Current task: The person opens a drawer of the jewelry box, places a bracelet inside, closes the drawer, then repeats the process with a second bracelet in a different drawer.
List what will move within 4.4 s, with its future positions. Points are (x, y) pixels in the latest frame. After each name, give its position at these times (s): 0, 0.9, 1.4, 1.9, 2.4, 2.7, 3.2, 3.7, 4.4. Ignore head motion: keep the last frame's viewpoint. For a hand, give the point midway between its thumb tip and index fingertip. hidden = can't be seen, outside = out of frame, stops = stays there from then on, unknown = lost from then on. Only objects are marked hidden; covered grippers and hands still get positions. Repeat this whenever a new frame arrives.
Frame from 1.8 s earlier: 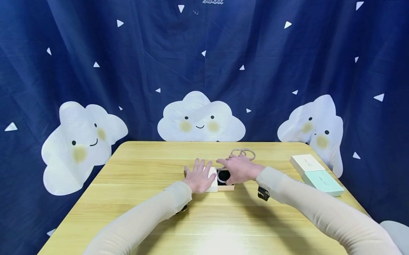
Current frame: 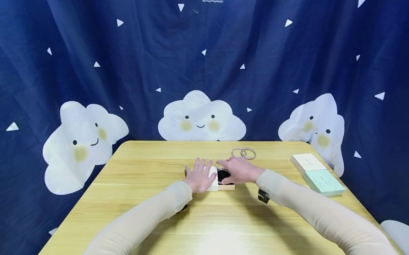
right hand: (218, 173) (226, 174) (228, 176) (228, 176) (228, 175) (229, 175) (228, 176) (226, 176) (224, 176)

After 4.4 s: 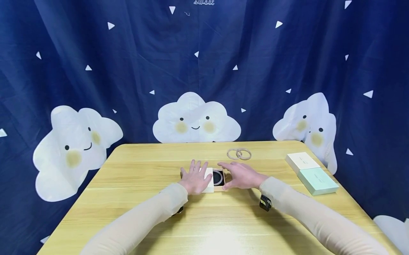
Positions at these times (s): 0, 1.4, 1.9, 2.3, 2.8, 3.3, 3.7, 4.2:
right hand: (219, 177) (214, 177) (212, 177) stops

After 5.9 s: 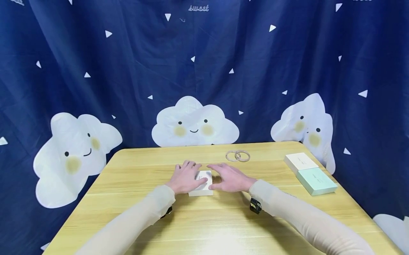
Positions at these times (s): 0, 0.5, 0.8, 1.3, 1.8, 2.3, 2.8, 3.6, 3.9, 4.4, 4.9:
white jewelry box with sliding drawer: (201, 183) (201, 183) (201, 183) (200, 182) (195, 181) (183, 180) (174, 180) (162, 180) (159, 180) stops
left hand: (203, 173) (201, 180) (199, 182) (197, 182) (193, 180) (180, 179) (169, 179) (157, 179) (155, 179) stops
right hand: (206, 177) (204, 180) (203, 181) (203, 180) (198, 178) (185, 178) (175, 178) (164, 178) (161, 178) stops

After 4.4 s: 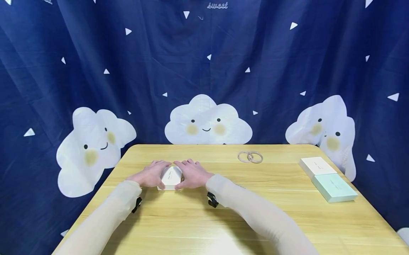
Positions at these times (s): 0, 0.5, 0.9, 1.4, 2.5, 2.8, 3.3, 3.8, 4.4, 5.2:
left hand: (166, 177) (166, 177) (166, 176) (174, 163) (178, 164) stops

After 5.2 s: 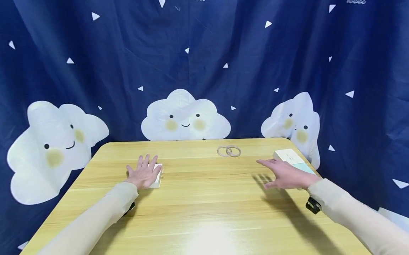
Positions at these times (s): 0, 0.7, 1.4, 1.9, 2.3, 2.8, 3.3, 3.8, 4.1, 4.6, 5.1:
right hand: (260, 174) (278, 174) (288, 175) (290, 178) (290, 180) (291, 182) (291, 179) (293, 180) (294, 180) stops

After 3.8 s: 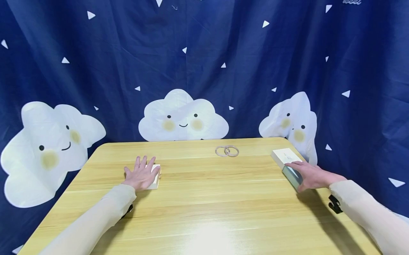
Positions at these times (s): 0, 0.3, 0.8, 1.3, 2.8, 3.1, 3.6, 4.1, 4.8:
mint green jewelry box: (298, 177) (299, 177) (300, 177) (300, 177) (298, 176) (297, 175) (291, 171) (281, 167) (267, 164)
right hand: (291, 180) (292, 180) (295, 178) (294, 178) (291, 177) (289, 175) (282, 171) (272, 167) (257, 163)

